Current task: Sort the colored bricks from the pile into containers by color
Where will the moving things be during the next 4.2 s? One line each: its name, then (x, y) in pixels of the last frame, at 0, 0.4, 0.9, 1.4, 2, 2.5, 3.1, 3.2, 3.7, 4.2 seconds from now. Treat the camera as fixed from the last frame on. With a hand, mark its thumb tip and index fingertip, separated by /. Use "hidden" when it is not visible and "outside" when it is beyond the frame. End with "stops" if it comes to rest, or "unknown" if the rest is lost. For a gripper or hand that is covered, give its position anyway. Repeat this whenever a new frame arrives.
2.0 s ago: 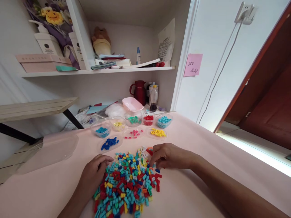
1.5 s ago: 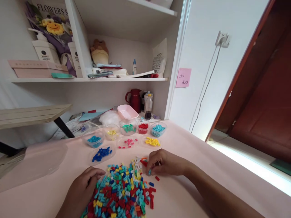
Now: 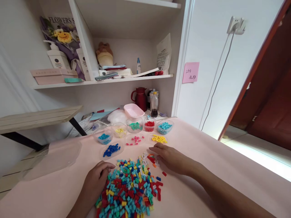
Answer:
small green brick: hidden hidden hidden hidden (145, 162) hidden hidden hidden (144, 164) (163, 156)
left hand: (109, 167)/(115, 169) (109, 167)/(115, 169) (108, 169)/(116, 169) (109, 168)/(116, 169) (121, 175)/(125, 163) (123, 174)/(128, 170) (120, 170)/(123, 166) (119, 170)/(123, 167) (123, 174)/(126, 169) (119, 169)/(121, 166)
right hand: (159, 157)/(149, 152) (159, 160)/(150, 160) (158, 160)/(149, 159) (160, 162)/(156, 163) (147, 164)/(147, 152) (146, 164)/(143, 162) (144, 178)/(142, 179) (145, 178)/(143, 180) (144, 163)/(144, 165) (168, 153)/(164, 157)

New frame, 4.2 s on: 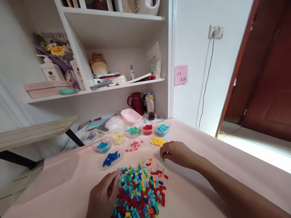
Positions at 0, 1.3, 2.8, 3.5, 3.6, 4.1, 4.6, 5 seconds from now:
small green brick: hidden hidden hidden hidden hidden (145, 165) (149, 149) (151, 147)
left hand: (120, 179)/(121, 175) (108, 172)/(113, 175) (109, 169)/(110, 168) (111, 170)/(112, 172) (111, 170)/(113, 172) (111, 171)/(112, 172) (110, 171)/(111, 170) (111, 171)/(111, 169)
right hand: (168, 156)/(164, 160) (139, 125)/(136, 125) (159, 165)/(156, 167) (147, 173)/(144, 172) (147, 174)/(143, 172) (146, 165)/(145, 165) (150, 149)/(150, 148) (151, 148)/(151, 146)

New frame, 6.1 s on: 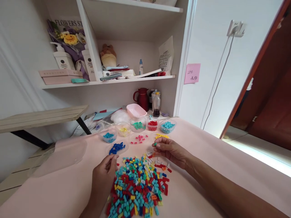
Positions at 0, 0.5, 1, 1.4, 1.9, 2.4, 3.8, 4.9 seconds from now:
right hand: (157, 146)/(157, 143) (156, 149)/(155, 145) (155, 148)/(154, 146) (145, 133)/(146, 134) (145, 126)/(144, 127) (159, 154)/(155, 154) (162, 162)/(156, 164) (160, 168)/(156, 167)

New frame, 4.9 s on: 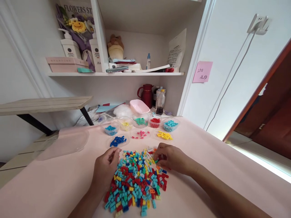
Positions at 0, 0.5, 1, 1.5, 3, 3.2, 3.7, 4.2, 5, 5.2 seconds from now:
small green brick: (156, 161) (156, 146) (158, 142) (157, 143) hidden hidden hidden hidden hidden hidden
left hand: (120, 151)/(121, 153) (121, 151)/(121, 153) (121, 151)/(121, 153) (121, 151)/(121, 152) (119, 149)/(118, 148) (119, 149)/(119, 148) (119, 149)/(119, 149) (119, 149)/(120, 150) (121, 150)/(121, 152) (121, 150)/(121, 153)
right hand: (160, 164)/(156, 162) (157, 147)/(157, 147) (161, 143)/(159, 140) (159, 144)/(157, 143) (163, 177)/(155, 171) (163, 201)/(152, 185) (157, 165)/(153, 167) (157, 161)/(153, 164) (162, 178)/(159, 179) (160, 181)/(160, 179)

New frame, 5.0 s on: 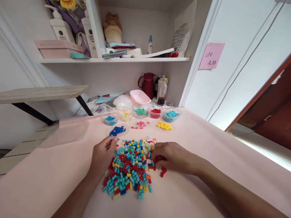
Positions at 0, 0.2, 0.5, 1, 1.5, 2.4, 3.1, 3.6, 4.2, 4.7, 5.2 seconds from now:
small green brick: hidden hidden hidden (155, 166) (152, 158) hidden hidden hidden hidden hidden hidden
right hand: (159, 165)/(156, 166) (157, 169)/(157, 167) (158, 168)/(155, 167) (160, 168)/(156, 167) (155, 159)/(155, 159) (145, 116)/(144, 117) (148, 163)/(143, 165) (153, 146)/(153, 144) (162, 161)/(156, 159) (162, 170)/(154, 170) (160, 164)/(153, 164)

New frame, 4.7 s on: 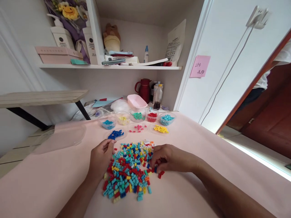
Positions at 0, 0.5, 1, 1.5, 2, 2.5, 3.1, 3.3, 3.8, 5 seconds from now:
dark blue brick: hidden (154, 166) (153, 150) hidden hidden hidden hidden hidden hidden hidden
dark blue brick: hidden hidden hidden hidden hidden (147, 169) (147, 161) (145, 154) (114, 131) hidden
left hand: (115, 142)/(116, 142) (115, 142)/(116, 143) (114, 141)/(116, 144) (111, 142)/(114, 146) (109, 141)/(112, 143) (110, 142)/(113, 143) (110, 142)/(112, 144) (109, 141)/(112, 144) (98, 141)/(104, 141) (106, 139)/(107, 140)
right hand: (160, 172)/(152, 172) (158, 166)/(152, 166) (155, 152)/(153, 149) (142, 140)/(142, 140) (138, 148)/(135, 149) (150, 167)/(144, 169) (150, 160)/(147, 163) (147, 156)/(146, 157) (116, 133)/(115, 132) (158, 154)/(154, 150)

